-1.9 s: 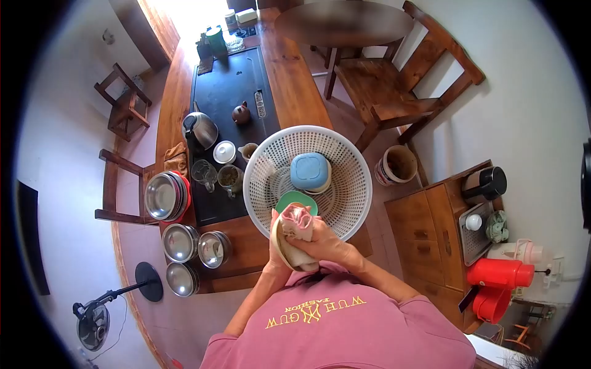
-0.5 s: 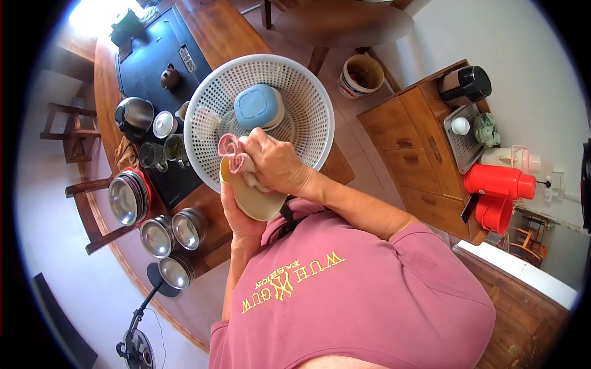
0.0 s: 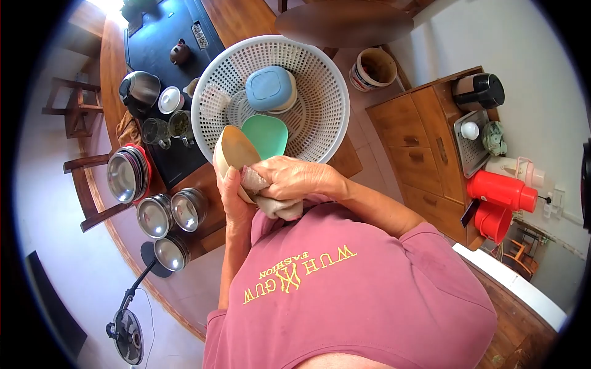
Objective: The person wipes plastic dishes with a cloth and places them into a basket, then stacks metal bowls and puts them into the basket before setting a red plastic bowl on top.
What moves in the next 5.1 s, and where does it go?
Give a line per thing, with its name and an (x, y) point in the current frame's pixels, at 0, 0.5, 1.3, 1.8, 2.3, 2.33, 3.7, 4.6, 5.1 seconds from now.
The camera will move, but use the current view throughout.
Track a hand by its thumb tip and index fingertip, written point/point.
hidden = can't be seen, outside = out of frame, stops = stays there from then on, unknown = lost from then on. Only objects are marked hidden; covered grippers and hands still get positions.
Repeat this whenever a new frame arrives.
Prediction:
white cloth with pink trim: (268, 194) (255, 170) (244, 182) (256, 181) (283, 136) (291, 128) (340, 102) (337, 106) (335, 109)
cream plastic dish: (235, 157) (239, 146) (241, 144) (238, 153) (227, 144) (227, 141) (247, 90) (264, 89) (264, 89)
green plastic dish: (266, 136) (266, 136) (266, 136) (266, 136) (266, 136) (266, 136) (266, 136) (266, 136) (232, 153)
left hand: (223, 170)/(236, 150) (224, 177)/(244, 143) (215, 178)/(237, 143) (237, 189)/(216, 132) (211, 148)/(223, 123) (211, 145)/(220, 120) (258, 82)/(227, 77) (270, 122)/(251, 103) (278, 165)/(266, 157)
right hand: (261, 192)/(256, 186) (239, 173)/(234, 162) (245, 204)/(237, 186) (255, 209)/(246, 197) (283, 156)/(270, 136) (289, 144)/(278, 130) (334, 106)/(331, 101) (333, 103)/(331, 102) (331, 107)/(328, 108)

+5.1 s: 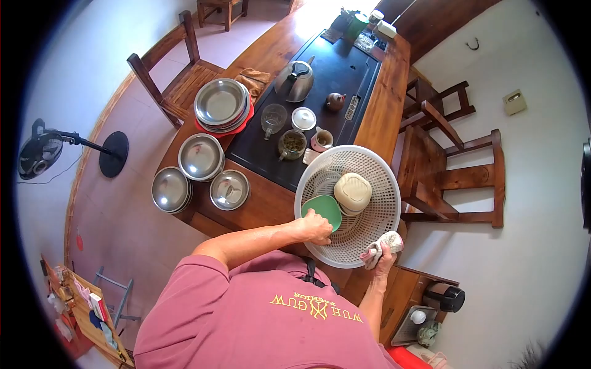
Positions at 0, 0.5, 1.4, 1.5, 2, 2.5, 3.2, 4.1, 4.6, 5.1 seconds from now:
white cloth with pink trim: (384, 246) (384, 246) (386, 244) (386, 243) (386, 244) (385, 243) (380, 235) (376, 216) (367, 228) (391, 233)
green plastic dish: (322, 210) (322, 210) (327, 210) (327, 210) (325, 210) (335, 208) (340, 212) (361, 232) (356, 217) (366, 218)
pink plastic dish: hidden hidden hidden hidden hidden (353, 219) (354, 222) (376, 225) stops
left hand: (326, 243)/(321, 230) (324, 244)/(318, 232) (333, 243)/(323, 233) (331, 238)/(323, 232) (323, 235)/(320, 233) (336, 229)/(330, 228) (341, 224)/(332, 227) (350, 230)/(353, 232) (332, 205)/(335, 207) (334, 210)/(339, 210)
right hand: (384, 244)/(381, 243) (382, 244)/(383, 241) (388, 240)/(384, 239) (388, 240)/(384, 239) (387, 240)/(384, 239) (385, 240)/(382, 238) (374, 233)/(373, 231) (371, 213)/(366, 210) (372, 219)/(363, 215) (384, 234)/(384, 223)

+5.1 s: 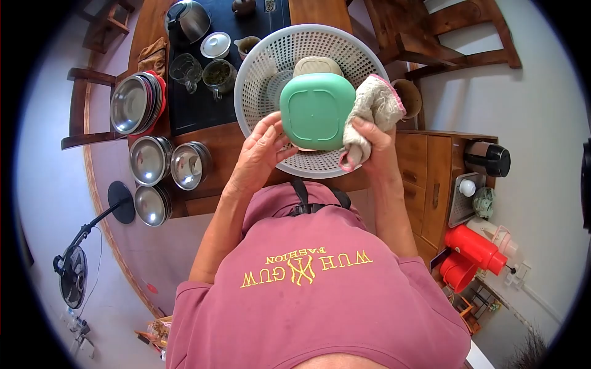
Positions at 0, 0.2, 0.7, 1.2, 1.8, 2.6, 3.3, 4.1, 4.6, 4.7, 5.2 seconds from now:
white cloth with pink trim: (371, 113) (338, 133) (274, 151) (292, 138) (290, 138) (296, 129) (290, 166) (390, 137) (382, 142) stops
green plastic dish: (317, 112) (290, 123) (293, 122) (270, 159) (265, 149) (270, 164) (265, 145) (274, 126) (300, 75) (312, 78) (329, 81)
left hand: (272, 125)/(287, 117) (258, 127)/(290, 104) (243, 127)/(287, 119) (249, 125)/(299, 121) (249, 129)/(280, 112) (252, 128)/(289, 123) (251, 129)/(291, 122) (233, 106)/(276, 97) (272, 61)/(288, 63) (287, 63)/(297, 66) (332, 106)/(321, 104)
right hand: (359, 120)/(354, 103) (320, 155)/(322, 108) (264, 161)/(264, 132) (277, 149)/(284, 126) (289, 151)/(297, 135) (294, 137)/(300, 122) (282, 181)/(271, 155) (389, 130)/(388, 122) (381, 136)/(379, 129) (382, 135)/(380, 127) (385, 132)/(380, 125)

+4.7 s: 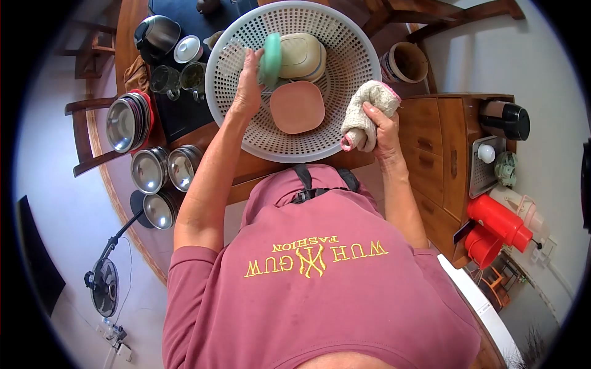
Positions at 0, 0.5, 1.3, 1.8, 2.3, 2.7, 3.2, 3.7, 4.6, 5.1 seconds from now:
white cloth with pink trim: (368, 112) (369, 110) (368, 110) (354, 111) (346, 107) (315, 104) (335, 108) (348, 113) (281, 124) (278, 155)
green plastic dish: (271, 60) (286, 60) stops
pink plastic dish: (296, 107) (296, 107) (294, 101) (289, 109) (288, 114) (303, 156) (274, 124) (280, 120) (265, 166) (252, 157)
pink plastic dish: hidden hidden hidden (300, 114) (277, 130) stops
left hand: (246, 50)/(265, 49) (306, 83)/(297, 83) (299, 126)/(300, 125) (287, 128)/(282, 126) (287, 131)/(283, 131) (304, 138)/(311, 131) (239, 124)/(247, 119) (240, 123)/(250, 115) (228, 131)/(283, 109) (233, 143)/(269, 115)
right hand: (366, 105)/(362, 96) (369, 101)/(364, 94) (365, 104)/(362, 94) (351, 105)/(349, 96) (340, 105)/(338, 97) (303, 113)/(308, 88) (330, 98)/(323, 94) (339, 106)/(329, 102) (276, 129)/(287, 114) (273, 151)/(281, 139)

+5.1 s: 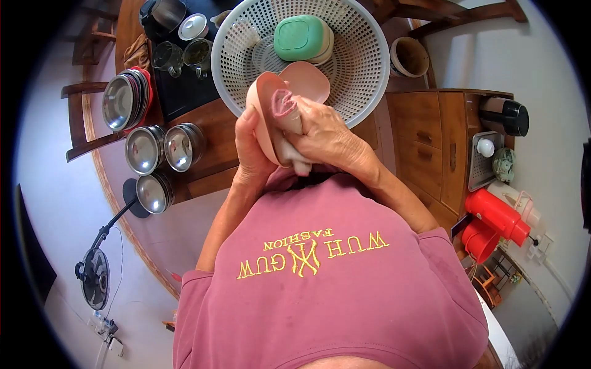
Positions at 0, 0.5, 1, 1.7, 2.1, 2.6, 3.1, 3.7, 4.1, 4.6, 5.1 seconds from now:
white cloth with pink trim: (288, 125) (295, 89) (307, 140) (401, 88) (393, 88) (394, 93) stops
pink plastic dish: (267, 115) (282, 132) (256, 113) (267, 113) (270, 112) (259, 106) (247, 67) (290, 33) (298, 35) stops
pink plastic dish: (307, 82) (307, 82) (307, 82) (307, 82) (307, 82) (307, 82) (307, 82) (307, 82) (307, 82) (333, 69) (334, 69)
left hand: (245, 104)/(282, 83) (252, 100)/(296, 85) (216, 98)/(263, 76) (215, 104)/(256, 84) (214, 104)/(256, 83) (202, 106)/(238, 83) (196, 64)/(231, 43) (249, 22)/(268, 20) (290, 50)/(289, 56) (326, 109)/(312, 104) (316, 103)/(309, 107)
right hand: (284, 120)/(292, 110) (293, 94)/(304, 81) (297, 142)/(284, 105) (411, 71)/(386, 69) (401, 71)/(380, 68) (401, 80)/(384, 78) (404, 81)/(389, 80) (400, 81)/(385, 80) stops

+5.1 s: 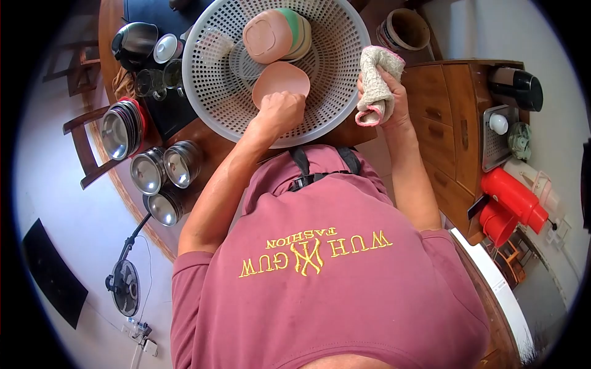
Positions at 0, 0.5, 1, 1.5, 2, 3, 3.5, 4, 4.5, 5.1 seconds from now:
white cloth with pink trim: (379, 83) (375, 83) (345, 84) (288, 83) (307, 99) (315, 100) (280, 125) (281, 100) (205, 174) (215, 144)
pink plastic dish: (281, 83) (269, 89) (266, 96) (285, 153) (225, 118) (243, 135) (215, 161) (201, 161) (222, 123) (221, 190)
left hand: (297, 104)/(292, 108) (283, 108)/(276, 114) (275, 113)/(277, 110) (289, 143)/(292, 144) (240, 137)/(242, 139) (249, 156)/(232, 137) (195, 202)/(209, 131) (158, 172)/(186, 130) (181, 154)/(198, 138) (189, 146)/(226, 116)
right hand: (381, 65)/(365, 67) (378, 64)/(363, 65) (345, 69)/(338, 58) (272, 77)/(269, 64) (300, 87)/(286, 82) (305, 109)/(296, 95) (268, 140)/(257, 117) (258, 112)/(266, 64) (214, 180)/(200, 157) (216, 149)/(214, 130)

